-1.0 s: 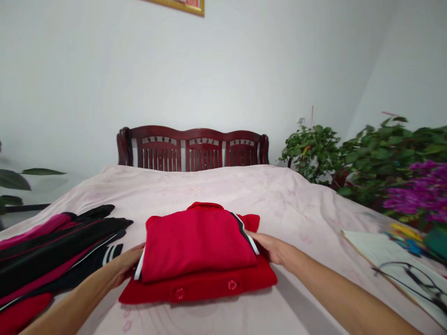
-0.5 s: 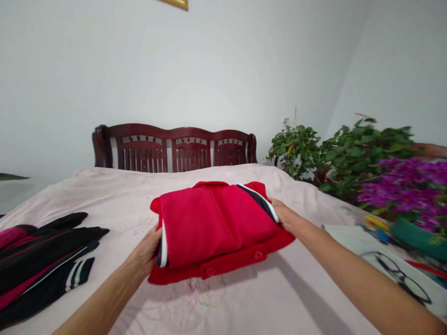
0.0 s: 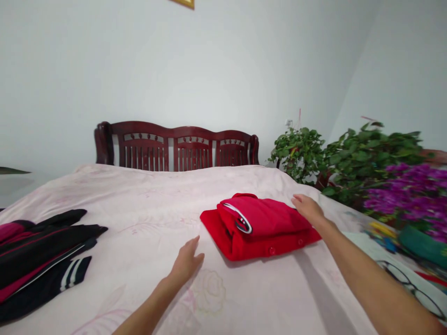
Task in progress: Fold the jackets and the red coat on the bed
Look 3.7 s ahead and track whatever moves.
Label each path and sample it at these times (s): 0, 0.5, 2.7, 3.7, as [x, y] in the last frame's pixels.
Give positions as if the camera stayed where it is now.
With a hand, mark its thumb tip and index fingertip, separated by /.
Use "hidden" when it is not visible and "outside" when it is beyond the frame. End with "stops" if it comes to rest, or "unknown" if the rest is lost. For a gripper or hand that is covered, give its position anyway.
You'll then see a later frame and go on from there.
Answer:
stack of folded red coat and red jacket: [262, 226] [264, 229] [270, 220] [271, 218]
left hand: [201, 254]/[202, 237] [151, 309]/[163, 285] [151, 311]/[164, 287] [221, 214]/[230, 221]
right hand: [293, 197]/[293, 195] [240, 225]/[242, 212] [309, 217]/[318, 209] [259, 233]/[260, 232]

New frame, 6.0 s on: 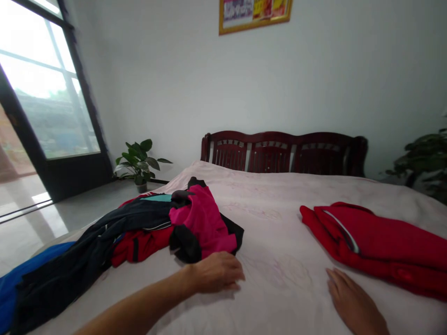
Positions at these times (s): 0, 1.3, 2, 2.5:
magenta and black jacket: [203, 223] [208, 222] [249, 233] [248, 235]
left hand: [242, 287]/[248, 285] [205, 214]/[201, 215] [188, 233]/[192, 221] [170, 217]/[177, 214]
right hand: [332, 283]/[324, 274] [233, 236]/[235, 230] [318, 249]/[322, 245] [307, 259]/[302, 246]

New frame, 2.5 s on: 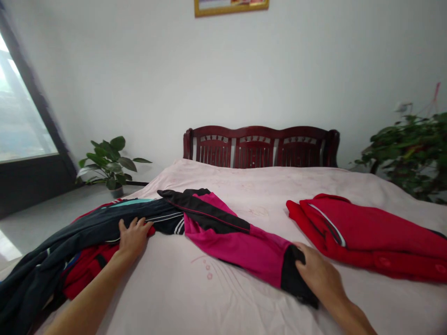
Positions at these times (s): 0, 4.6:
magenta and black jacket: [236, 238] [233, 228]
left hand: [144, 229]/[153, 223] [183, 223]/[178, 222]
right hand: [298, 259]/[292, 245] [262, 274]/[245, 257]

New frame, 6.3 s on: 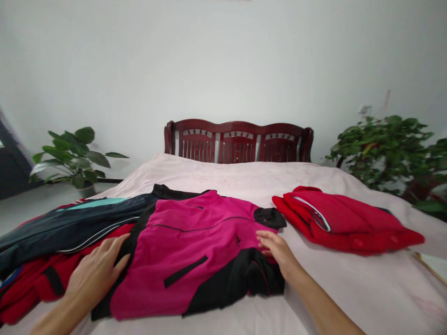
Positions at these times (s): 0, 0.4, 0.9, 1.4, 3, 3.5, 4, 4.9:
magenta and black jacket: [199, 251] [204, 250] [204, 250] [205, 249] [208, 248] [207, 250] [205, 251] [213, 250]
left hand: [129, 254]/[129, 238] [179, 243]/[180, 232] [162, 232]/[164, 228] [142, 229]/[138, 229] [153, 226]/[153, 230] unknown
right hand: [261, 237]/[256, 232] [273, 222]/[274, 219] [288, 222]/[286, 222] [280, 212]/[279, 214] [271, 212]/[269, 205] [267, 215]/[275, 213] [271, 217]/[276, 218] [251, 235]/[250, 223]

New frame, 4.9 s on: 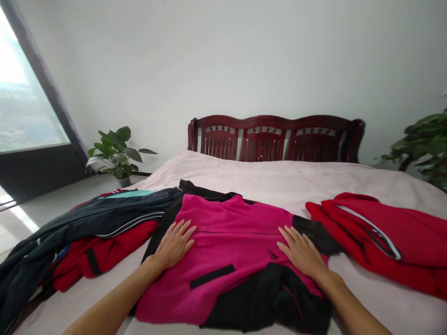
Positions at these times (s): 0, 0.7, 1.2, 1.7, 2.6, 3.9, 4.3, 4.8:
magenta and black jacket: [234, 256] [230, 251] [226, 257] [227, 252] [224, 259] [218, 245] [221, 245] [227, 252]
left hand: [193, 240]/[196, 228] [166, 306]/[187, 274] [142, 301]/[178, 277] [137, 305]/[158, 287] [159, 299]/[179, 292] [182, 196]/[183, 191] [189, 200]/[188, 198] [202, 216]/[202, 206]
right hand: [279, 247]/[277, 231] [253, 333]/[242, 319] [289, 236]/[280, 242] [313, 303]/[313, 299] [330, 323]/[322, 312] [265, 207]/[268, 207] [275, 204]/[279, 205] [283, 218]/[285, 213]

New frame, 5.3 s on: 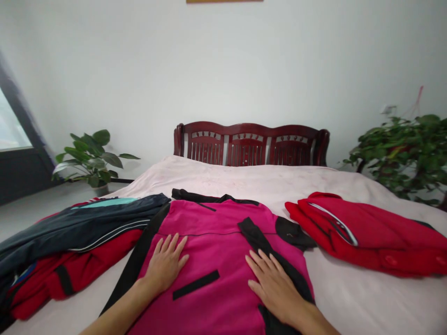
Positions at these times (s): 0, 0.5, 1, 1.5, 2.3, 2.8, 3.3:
left hand: [187, 253]/[187, 236] [159, 271]/[163, 251] [155, 272]/[159, 256] [154, 271]/[160, 257] [154, 271]/[159, 258] [155, 277]/[162, 258] [155, 285]/[161, 263]
right hand: [248, 276]/[244, 254] [261, 271]/[258, 253] [267, 267]/[261, 257] [271, 265]/[263, 260] [272, 266]/[264, 261] [272, 267]/[264, 262] [294, 264]/[290, 249]

